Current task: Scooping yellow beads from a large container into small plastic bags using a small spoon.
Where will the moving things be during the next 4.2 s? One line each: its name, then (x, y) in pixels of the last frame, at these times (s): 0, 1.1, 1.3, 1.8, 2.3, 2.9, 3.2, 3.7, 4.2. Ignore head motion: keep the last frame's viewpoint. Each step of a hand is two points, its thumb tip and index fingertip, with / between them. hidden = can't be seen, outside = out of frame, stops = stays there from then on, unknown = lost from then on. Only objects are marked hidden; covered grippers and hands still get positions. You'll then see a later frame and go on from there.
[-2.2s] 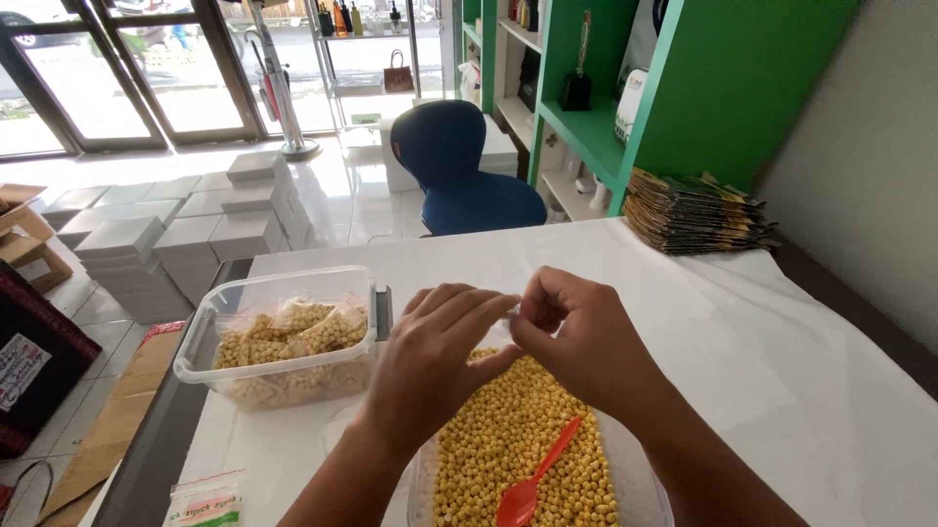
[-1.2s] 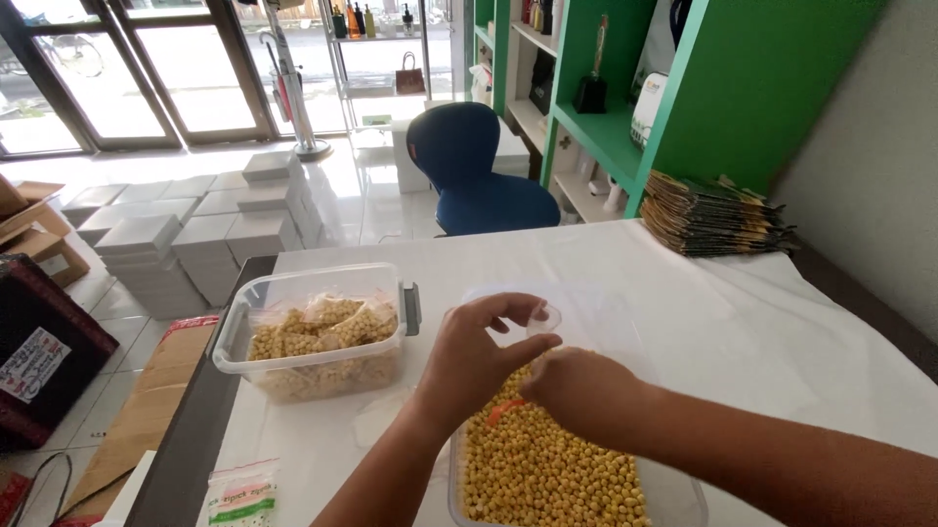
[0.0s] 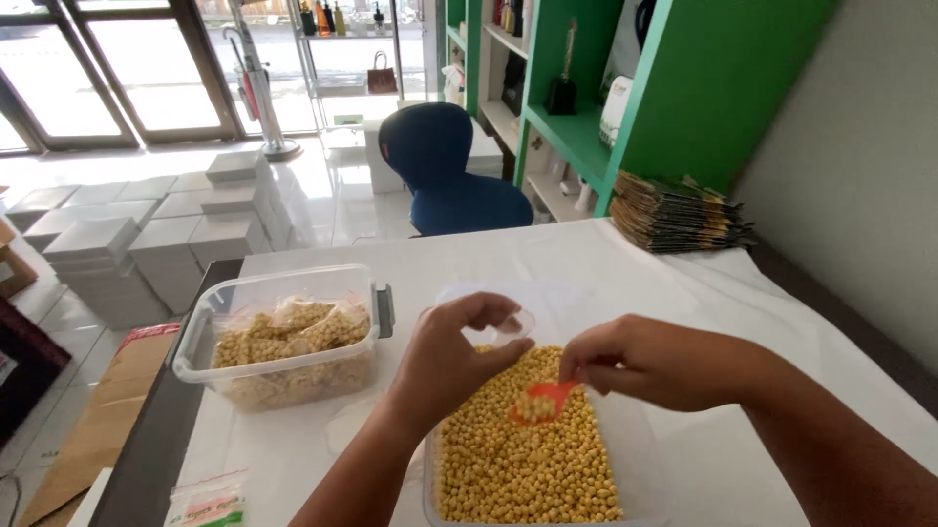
small red plastic spoon: (554, 395) (575, 331) (568, 316) (547, 477) (552, 437) (580, 318) (572, 326) (557, 326) (533, 438)
small clear zip bag: (511, 328) (513, 352) (503, 343) (493, 319) (499, 315) (504, 343) (505, 345) (508, 350) (491, 315)
left hand: (528, 344)/(520, 308) (539, 370)/(531, 329) (530, 349)/(530, 322) (502, 301)/(502, 294) (514, 323)/(509, 300) (517, 361)/(521, 319) (530, 362)/(522, 321) (535, 363)/(529, 335) (493, 300)/(495, 287)
right hand: (580, 372)/(573, 394) (606, 325)/(603, 336) (609, 315)/(616, 341) (560, 454)/(568, 459) (564, 423)/(571, 428) (609, 318)/(590, 301) (589, 319)/(601, 334) (577, 316)/(592, 331) (561, 417)/(557, 419)

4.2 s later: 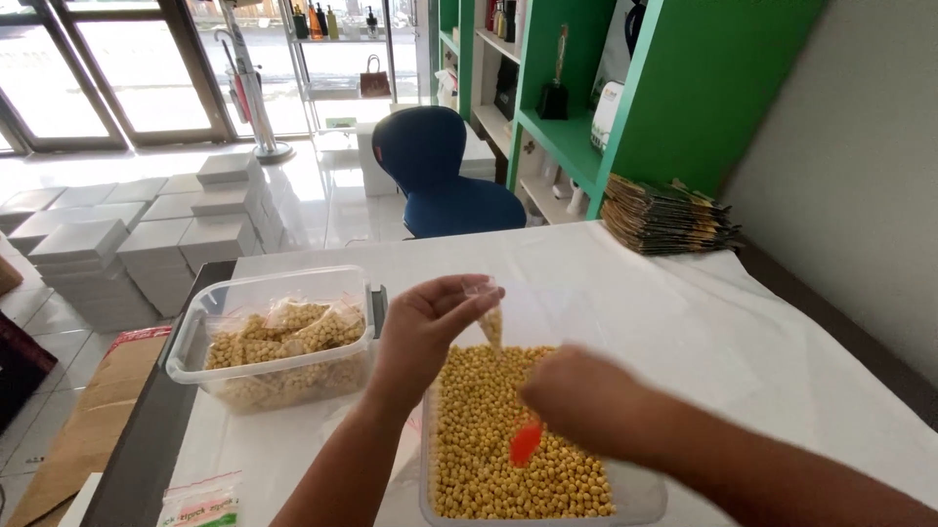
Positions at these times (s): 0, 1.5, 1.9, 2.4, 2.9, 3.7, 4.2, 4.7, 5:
small red plastic spoon: (529, 436) (560, 315) (560, 318) (552, 312) (529, 465) (544, 459) stops
small clear zip bag: (488, 315) (496, 340) (497, 342) (495, 342) (494, 324) (498, 318) (496, 325) (502, 335) (453, 308)
left hand: (491, 300)/(492, 287) (519, 352)/(512, 316) (520, 354)/(513, 315) (519, 348)/(512, 317) (508, 311)/(494, 299) (492, 300)/(489, 300) (490, 300)/(490, 307) (499, 312)/(497, 314) (450, 283)/(451, 276)
right hand: (557, 416)/(553, 418) (588, 311)/(579, 308) (586, 313)/(578, 309) (577, 309)/(578, 312) (542, 443)/(547, 443) (508, 294)/(510, 301) (514, 307)/(517, 314) (507, 317)/(510, 324) (500, 313)/(519, 329)

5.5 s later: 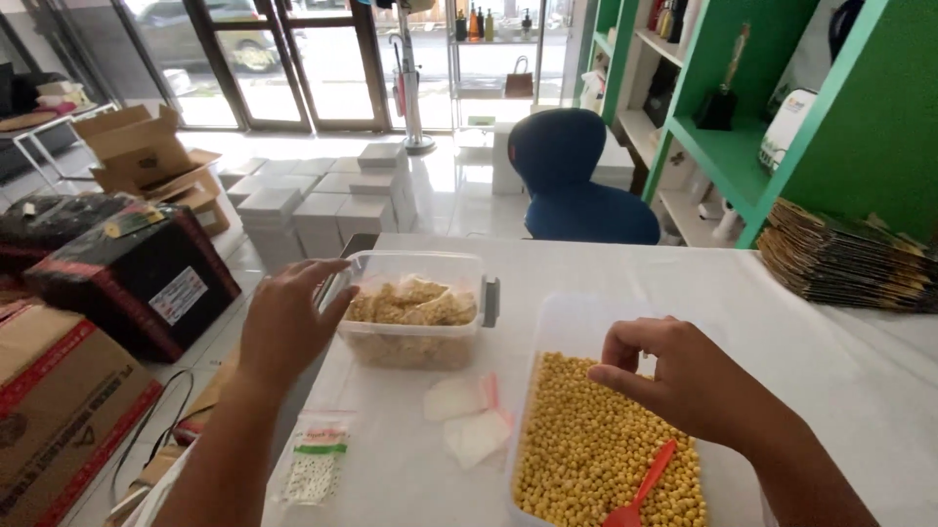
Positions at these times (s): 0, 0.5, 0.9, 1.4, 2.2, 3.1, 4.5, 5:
small clear zip bag: hidden (467, 398) (450, 396) (616, 302) (629, 321) (618, 321) (627, 308) (623, 314)
left hand: (354, 291)/(348, 263) (468, 442)/(469, 441) (435, 387)/(445, 388) (591, 276)/(596, 299) (637, 313)/(614, 343) (618, 306)/(619, 334) (632, 305)/(629, 315) (618, 295)/(623, 309)
right hand: (589, 373)/(616, 387) (585, 380)/(609, 392) (588, 379)/(613, 394) (648, 311)/(642, 321) (622, 319)/(626, 329) (615, 340)/(649, 308) (627, 304)/(623, 308) (632, 303)/(635, 314)

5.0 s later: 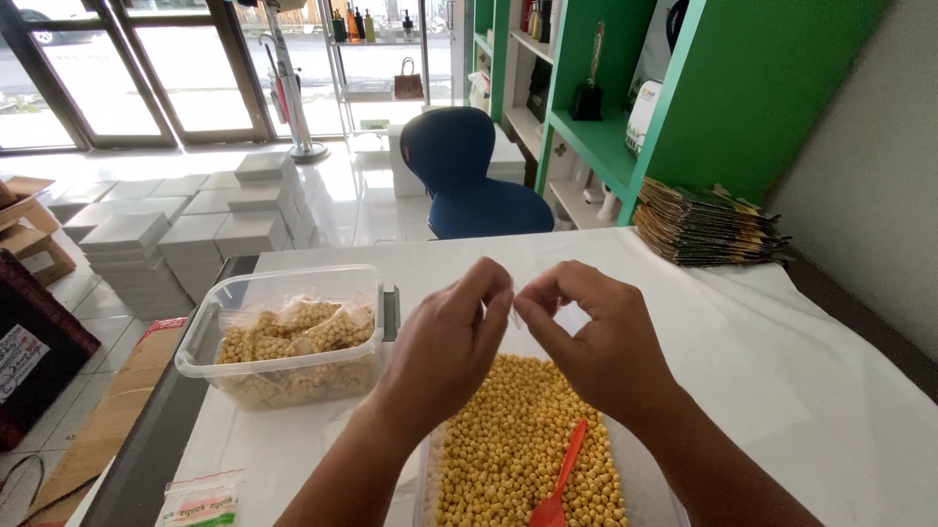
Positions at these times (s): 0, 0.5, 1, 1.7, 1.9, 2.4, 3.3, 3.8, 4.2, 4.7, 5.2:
small red plastic spoon: (560, 483) (560, 483) (560, 483) (560, 483) (560, 483) (554, 503) (525, 472) (511, 457) (520, 491) (549, 431) (592, 322)
small clear zip bag: (514, 312) (527, 303) (536, 295) (541, 308) (534, 309) (528, 317) (520, 320) (523, 317) (527, 320) (525, 328) (524, 347)
left hand: (507, 293)/(514, 307) (524, 311)/(524, 270) (536, 322)/(538, 283) (544, 324)/(542, 290) (544, 325)/(543, 289) (544, 325)/(541, 292) (539, 320)/(533, 295) (536, 320)/(535, 294) (543, 328)/(539, 296) (541, 337)/(539, 305) (552, 358)/(542, 327)
right hand: (520, 301)/(526, 311) (538, 299)/(542, 306) (525, 298)/(538, 291) (531, 300)/(553, 300) (533, 305)/(546, 283) (549, 442)/(550, 462) (528, 404)/(528, 401) (565, 433)/(516, 429) (541, 465)/(542, 492) (570, 408)/(571, 423) (623, 316)/(612, 313)

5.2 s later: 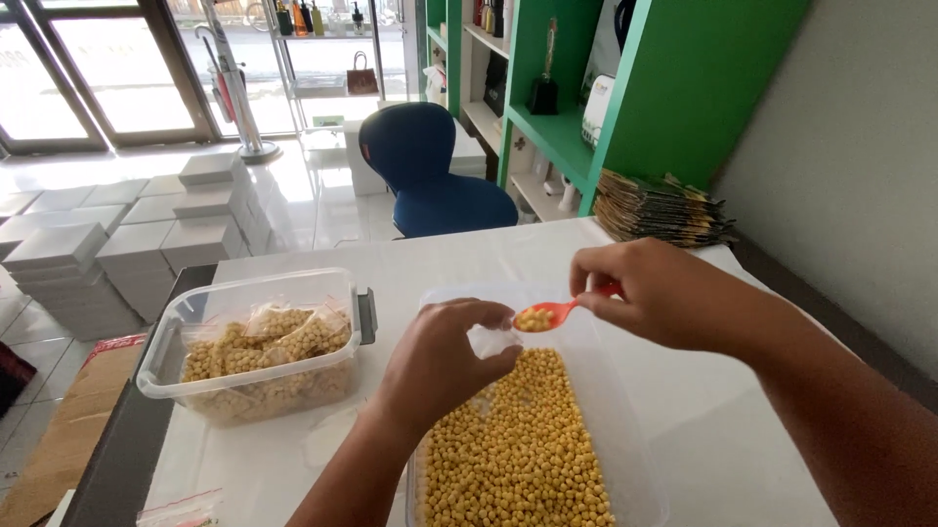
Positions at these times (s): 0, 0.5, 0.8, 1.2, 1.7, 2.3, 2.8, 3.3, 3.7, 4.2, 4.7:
small red plastic spoon: (558, 310) (558, 310) (545, 358) (523, 489) (559, 370) (555, 305) (560, 290) (521, 506) (527, 432) (570, 293) (555, 304)
small clear zip bag: (495, 340) (497, 341) (485, 320) (474, 304) (479, 315) (494, 331) (486, 317) (469, 300) (478, 305) (485, 327) (490, 332)
left hand: (522, 347)/(511, 318) (523, 354)/(512, 322) (497, 308)/(494, 293) (477, 285)/(486, 272) (508, 315)/(502, 295) (510, 342)/(511, 308) (504, 314)/(498, 294) (477, 284)/(478, 269) (505, 304)/(496, 290) (510, 333)/(504, 302) (506, 338)/(507, 307)
right hand: (586, 303)/(576, 301) (585, 305)/(584, 307) (572, 343)/(584, 355) (544, 462)/(546, 476) (575, 359)/(568, 362) (578, 300)/(578, 299) (585, 285)/(603, 303) (541, 481)/(541, 494) (546, 412)/(551, 413) (596, 285)/(600, 301) (577, 299)/(578, 306)

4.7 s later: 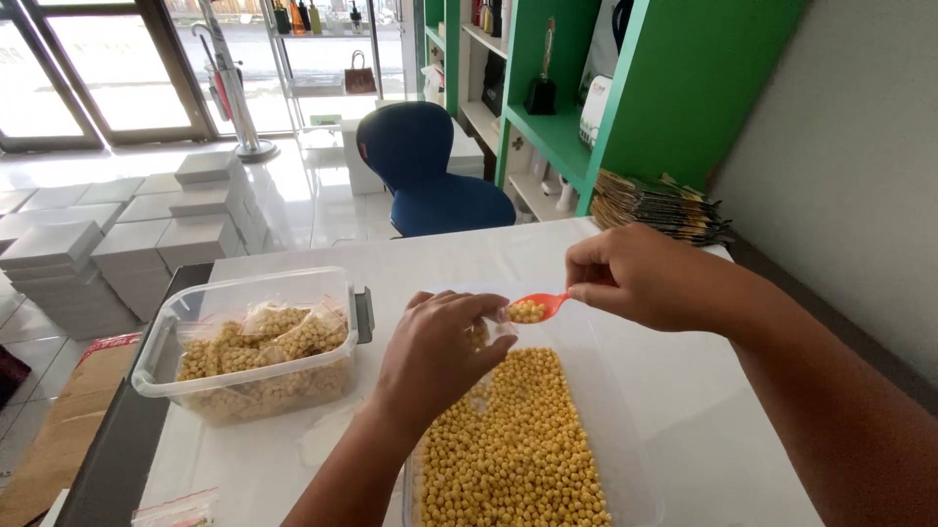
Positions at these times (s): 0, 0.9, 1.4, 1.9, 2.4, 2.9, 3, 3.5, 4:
small red plastic spoon: (553, 303) (553, 302) (533, 447) (542, 475) stops
small clear zip bag: (488, 331) (489, 331) (489, 325) (478, 334) (493, 321) (495, 325) (495, 326) (446, 304) hidden
left hand: (504, 337)/(505, 305) (507, 339)/(508, 307) (503, 311)/(498, 302) (508, 330)/(483, 305) (491, 298)/(488, 296) (492, 304)/(492, 302) (494, 304)/(491, 300) (429, 272)/(433, 277) (178, 354)/(188, 347)
right hand: (575, 297)/(576, 305) (571, 292)/(575, 305) (545, 422)/(548, 431) (493, 328)/(501, 333) (511, 298)/(516, 305) (498, 308)/(504, 314) (493, 309)/(503, 316) (481, 332)/(511, 336) (490, 368)/(511, 368)

